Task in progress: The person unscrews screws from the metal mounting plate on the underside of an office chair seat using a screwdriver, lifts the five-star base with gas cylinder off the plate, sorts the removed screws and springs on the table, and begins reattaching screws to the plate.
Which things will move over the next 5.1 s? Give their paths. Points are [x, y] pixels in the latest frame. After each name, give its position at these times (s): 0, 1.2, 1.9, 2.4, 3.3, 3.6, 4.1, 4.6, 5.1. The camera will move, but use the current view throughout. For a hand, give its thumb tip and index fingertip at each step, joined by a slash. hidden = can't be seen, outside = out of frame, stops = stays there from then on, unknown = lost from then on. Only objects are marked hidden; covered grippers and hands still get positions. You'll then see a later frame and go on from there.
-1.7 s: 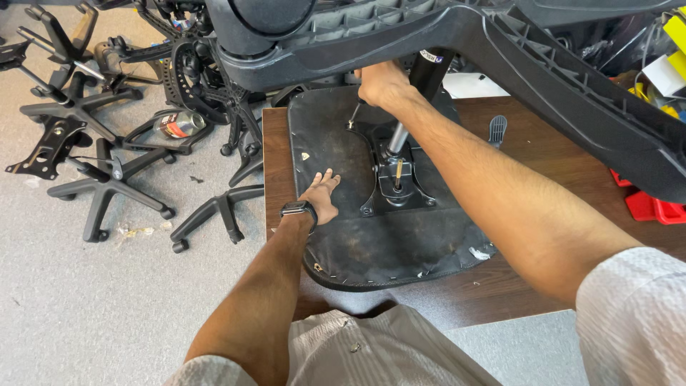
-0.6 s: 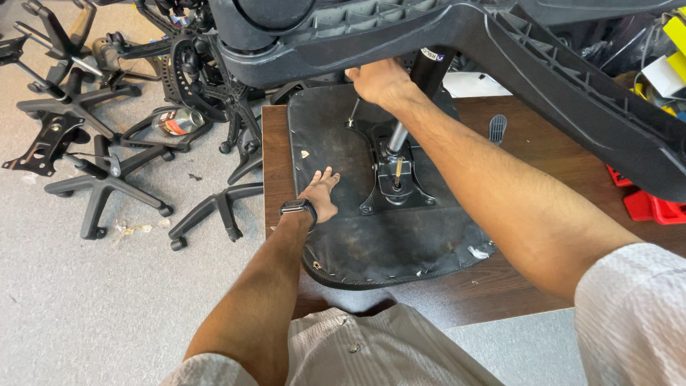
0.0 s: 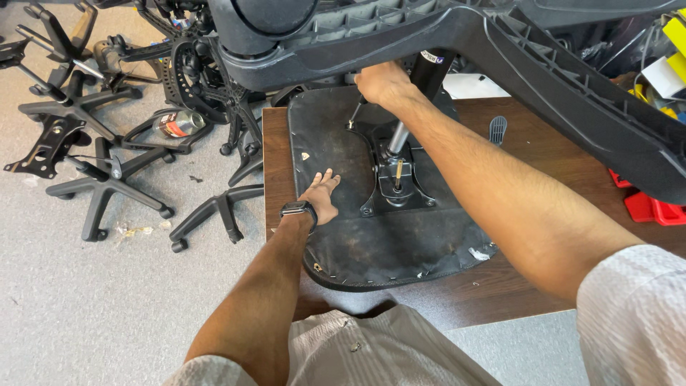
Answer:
black-handled screwdriver: [360, 100] [358, 101] [358, 101] [358, 101] [358, 106] [365, 126] [393, 216] [389, 209] [383, 208]
left hand: [323, 211]/[337, 175] [324, 211]/[337, 175] [322, 210]/[336, 175] [324, 211]/[337, 175] [323, 213]/[336, 177] [336, 188]/[333, 171] [341, 132]/[345, 118] [341, 117]/[343, 117] [342, 115]/[340, 113]
right hand: [356, 75]/[366, 67] [351, 87]/[362, 60] [366, 82]/[366, 73] [368, 90]/[365, 84] [367, 95]/[359, 95] [371, 134]/[365, 118] [392, 224]/[397, 208] stops

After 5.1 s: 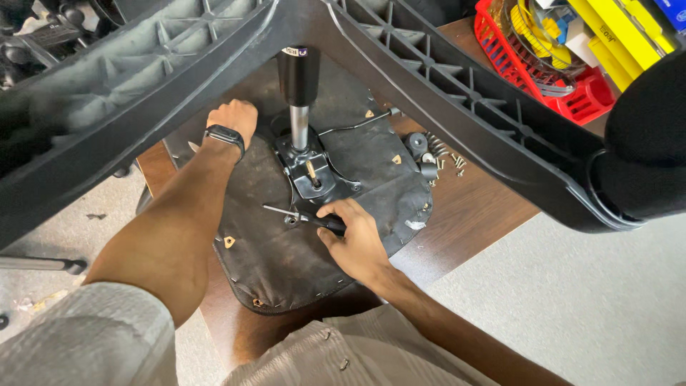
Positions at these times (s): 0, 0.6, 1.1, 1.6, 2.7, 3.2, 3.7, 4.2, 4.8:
black-handled screwdriver: [311, 219] [298, 224] [295, 223] [297, 224] [297, 218] [295, 241] [298, 249] [284, 235] [295, 234]
small silver screw: hidden hidden hidden hidden hidden [301, 217] [372, 205] [372, 206] [448, 178]
left hand: [243, 116]/[241, 113] [241, 123]/[243, 121] [246, 122]/[251, 120] [243, 125]/[245, 125] [282, 202]/[290, 204] [302, 208]/[309, 211] [313, 227]/[314, 225] [308, 229]/[306, 226] [318, 233]/[313, 233]
right hand: [321, 230]/[323, 213] [320, 246]/[316, 223] [316, 244]/[313, 221] [317, 245]/[315, 222] [302, 236]/[309, 231] [303, 209]/[300, 209] [373, 194]/[371, 198] [376, 206]/[373, 202] [444, 175]/[443, 174]

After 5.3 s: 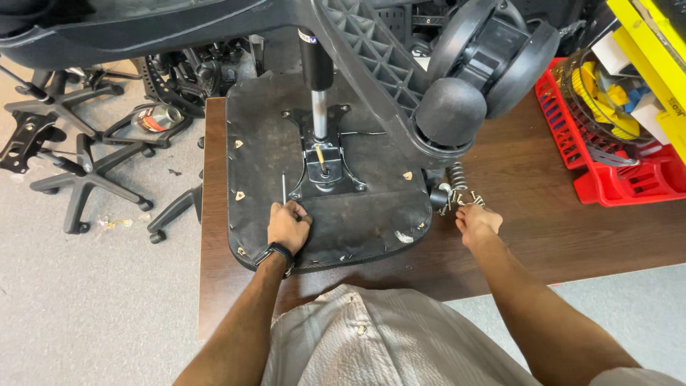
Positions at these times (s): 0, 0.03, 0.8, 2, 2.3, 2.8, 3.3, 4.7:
black-handled screwdriver: [285, 212] [285, 212] [332, 215] [336, 221] stops
five-star chair base with gas cylinder: [305, 6] [305, 6] [305, 6] [305, 6] [305, 6] outside outside outside
left hand: [308, 218]/[305, 217] [308, 218]/[305, 217] [330, 191]/[332, 190] [306, 186]/[299, 179] [304, 189]/[305, 179] [302, 185]/[302, 177] [307, 174]/[308, 181] [315, 153]/[302, 171]
right hand: [463, 206]/[466, 205] [464, 207]/[466, 206] [344, 224]/[347, 218] [361, 195]/[369, 182] [353, 186]/[359, 168] [323, 163]/[323, 150] [326, 164]/[325, 150] [332, 187]/[328, 188]

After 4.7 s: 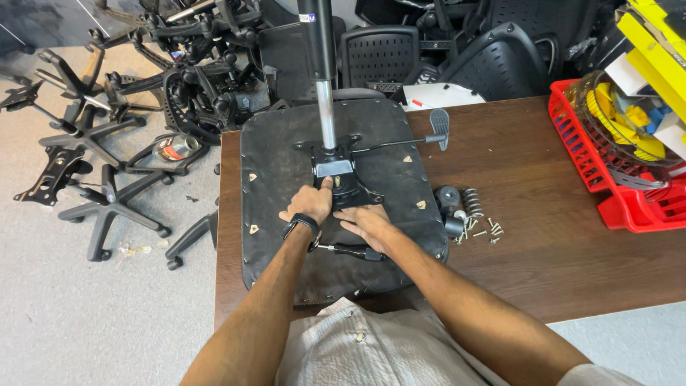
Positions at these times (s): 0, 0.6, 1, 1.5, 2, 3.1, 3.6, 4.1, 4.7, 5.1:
long brass bolt: [338, 182] [350, 219] [351, 222] [354, 223] [454, 211] [470, 228] stops
black metal mounting plate with lever: [334, 172] [334, 171] [334, 170] [333, 167] [334, 171] [332, 171] [324, 167] [316, 173] [345, 180] [321, 183]
left hand: [329, 178]/[316, 196] [327, 177]/[313, 193] [326, 176]/[313, 193] [326, 175]/[314, 192] [327, 178]/[313, 193] [323, 177]/[306, 193] [307, 169]/[294, 185] [297, 176]/[286, 188] [328, 122]/[290, 114] [324, 90]/[302, 97]
right hand: [346, 211]/[342, 212] [345, 210]/[341, 213] [346, 207]/[339, 214] [351, 224]/[350, 223] [449, 212]/[448, 211] [455, 131]/[453, 129] unknown

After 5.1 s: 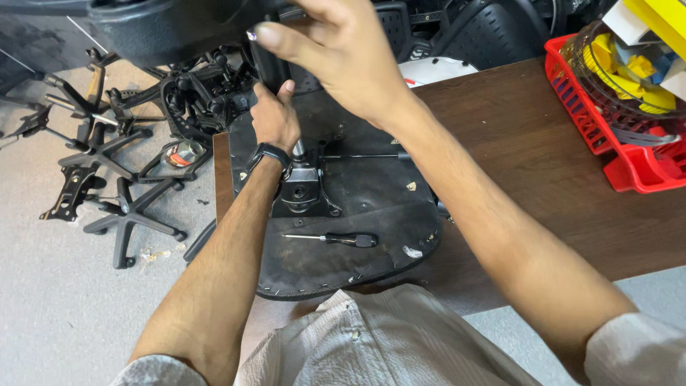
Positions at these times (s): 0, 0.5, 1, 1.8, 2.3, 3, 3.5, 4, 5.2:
five-star chair base with gas cylinder: [265, 16] [262, 19] [262, 12] outside [263, 4] [262, 0] [260, 4] [261, 6] [249, 7]
left hand: [292, 83]/[273, 94] [290, 83]/[271, 90] [291, 85]/[273, 93] [290, 80]/[272, 90] [292, 55]/[280, 57] [296, 73]/[282, 72] [299, 82]/[294, 83] [301, 77]/[292, 78] [301, 92]/[298, 102]
right hand: [292, 52]/[287, 34] [403, 152]/[413, 138] [412, 136]/[414, 140] [412, 122]/[403, 142] [414, 125]/[405, 145] [414, 126]/[405, 148] [413, 126]/[405, 148] [413, 127]/[403, 149] [406, 115]/[432, 107]

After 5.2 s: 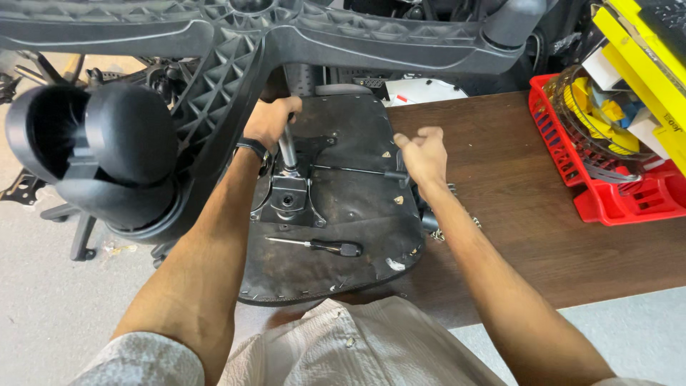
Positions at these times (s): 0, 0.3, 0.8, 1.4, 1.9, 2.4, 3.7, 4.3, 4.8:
five-star chair base with gas cylinder: [252, 17] [249, 22] [244, 28] [260, 32] [260, 24] [261, 27] [254, 28] [262, 30] [265, 30]
black metal mounting plate with lever: [289, 187] [289, 189] [287, 195] [289, 196] [285, 198] [284, 199] [286, 201] [291, 194] [292, 193]
left hand: [296, 105]/[293, 114] [295, 111]/[289, 122] [295, 105]/[272, 95] [302, 104]/[266, 81] [280, 72]/[284, 70] [256, 58]/[269, 58] outside/[259, 0] [287, 9]/outside [285, 10]/[244, 7]
right hand: [397, 136]/[422, 131] [383, 82]/[374, 71] [367, 36]/[351, 38] [346, 78]/[343, 69] [352, 74]/[349, 71] [353, 77]/[345, 73] [350, 90]/[356, 84] stops

